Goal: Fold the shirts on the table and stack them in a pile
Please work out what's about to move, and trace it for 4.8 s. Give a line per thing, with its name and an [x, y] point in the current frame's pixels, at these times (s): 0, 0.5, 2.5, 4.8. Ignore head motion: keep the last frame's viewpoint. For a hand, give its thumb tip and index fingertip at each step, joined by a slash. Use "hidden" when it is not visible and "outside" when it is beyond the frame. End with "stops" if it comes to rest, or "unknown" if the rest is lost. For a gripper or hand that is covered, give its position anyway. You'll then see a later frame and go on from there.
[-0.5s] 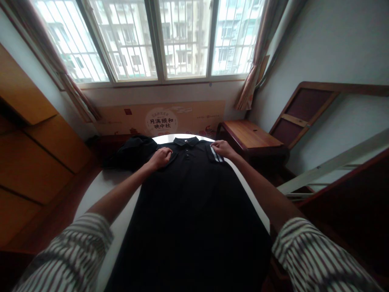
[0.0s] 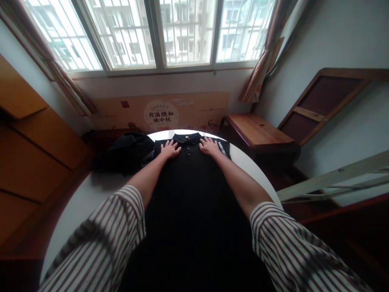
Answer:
black polo shirt with white-striped sleeve: [193, 207] [195, 208] [197, 246] [202, 179]
left hand: [181, 148]/[177, 143] [181, 147]/[177, 143] outside [153, 141]/[152, 141]
right hand: [199, 144]/[200, 140] [198, 153]/[198, 151] outside [247, 144]/[249, 148]

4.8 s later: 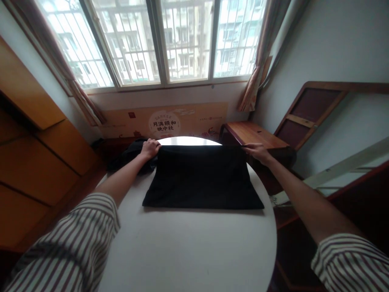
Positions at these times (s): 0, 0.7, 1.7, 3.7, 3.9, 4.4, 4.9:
black polo shirt with white-striped sleeve: [203, 177] [201, 177] [198, 213] [227, 207] [236, 207] [235, 207] [199, 188]
left hand: [161, 146]/[160, 146] [172, 163]/[170, 163] [165, 253]/[169, 244] [233, 170]/[226, 163] [230, 177]/[229, 170] unknown
right hand: [239, 146]/[242, 150] [228, 170]/[229, 166] [249, 222]/[231, 214] unknown

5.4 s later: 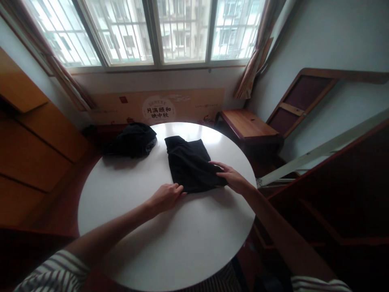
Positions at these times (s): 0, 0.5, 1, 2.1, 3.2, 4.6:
left hand: [185, 194]/[178, 196] [172, 195]/[167, 199] [189, 189]/[197, 183] [185, 194]/[192, 186] [171, 197]/[172, 203] [215, 190]/[213, 171]
right hand: [216, 175]/[210, 162] [216, 177]/[210, 164] [203, 150]/[206, 151] [206, 171]/[209, 159] [210, 170]/[207, 164] [194, 148]/[194, 143]

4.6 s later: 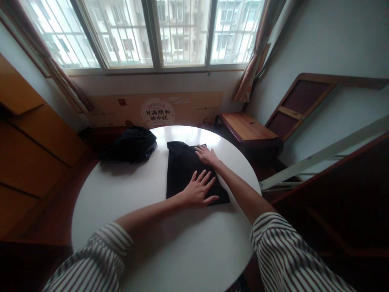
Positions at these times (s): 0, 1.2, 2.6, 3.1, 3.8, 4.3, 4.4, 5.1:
black polo shirt with white-striped sleeve: [192, 171] [192, 171] [192, 176] [192, 176] [192, 187] [191, 173] stops
left hand: [218, 197]/[216, 177] [181, 160]/[182, 155] [166, 205]/[167, 203] [165, 197]/[174, 196] [172, 203]/[173, 199] [174, 161]/[172, 167] [174, 162]/[171, 166] [182, 174]/[184, 167]
right hand: [196, 152]/[195, 147] [206, 220]/[202, 195] [230, 201]/[212, 195] [223, 197]/[213, 192] [221, 185]/[216, 186] [205, 168]/[206, 159] [203, 166]/[205, 157] [198, 161]/[203, 150]

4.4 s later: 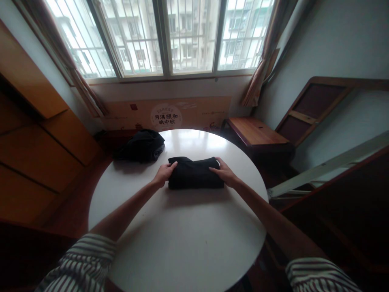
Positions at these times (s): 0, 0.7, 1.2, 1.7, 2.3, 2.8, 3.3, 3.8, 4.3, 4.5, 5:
black polo shirt with white-striped sleeve: [196, 173] [196, 172] [191, 174] [182, 174] [179, 192] [181, 193] [179, 187] [181, 198] stops
left hand: [180, 163]/[177, 168] [187, 175]/[189, 169] [175, 193]/[182, 177] [170, 154]/[172, 144] [181, 162]/[183, 161] [183, 168]/[186, 161] [185, 217]/[187, 202] [176, 233]/[180, 215] [178, 227]/[183, 220] [181, 229]/[183, 217] [167, 233]/[173, 209]
right hand: [208, 168]/[211, 160] [203, 164]/[208, 153] [199, 188]/[192, 172] [196, 177]/[192, 166] [187, 193]/[183, 180] [193, 233]/[184, 212] [187, 168]/[189, 163] [189, 178]/[194, 169] [165, 173]/[170, 170] [165, 171]/[169, 169] [193, 173]/[200, 169]

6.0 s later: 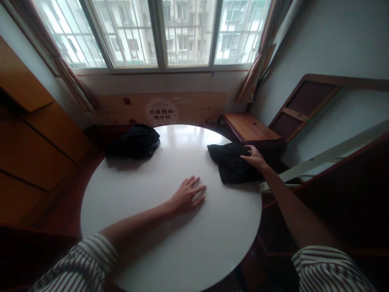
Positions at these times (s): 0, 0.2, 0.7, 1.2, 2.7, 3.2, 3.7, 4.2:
plain black shirt: [134, 141] [134, 141] [134, 141] [132, 142] [182, 194] [182, 200] [186, 194] [188, 190]
left hand: [203, 199]/[206, 188] [204, 199]/[206, 187] [202, 194]/[204, 185] [150, 135]/[145, 132] [150, 171]/[150, 165] [148, 165]/[154, 161] [154, 169]/[152, 155] [154, 185]/[155, 179]
right hand: [240, 156]/[243, 147] [240, 152]/[244, 144] [221, 152]/[225, 145] [202, 165]/[204, 170] [226, 157]/[220, 162] [220, 159]/[213, 160] [203, 152]/[196, 152] [227, 155]/[219, 150]

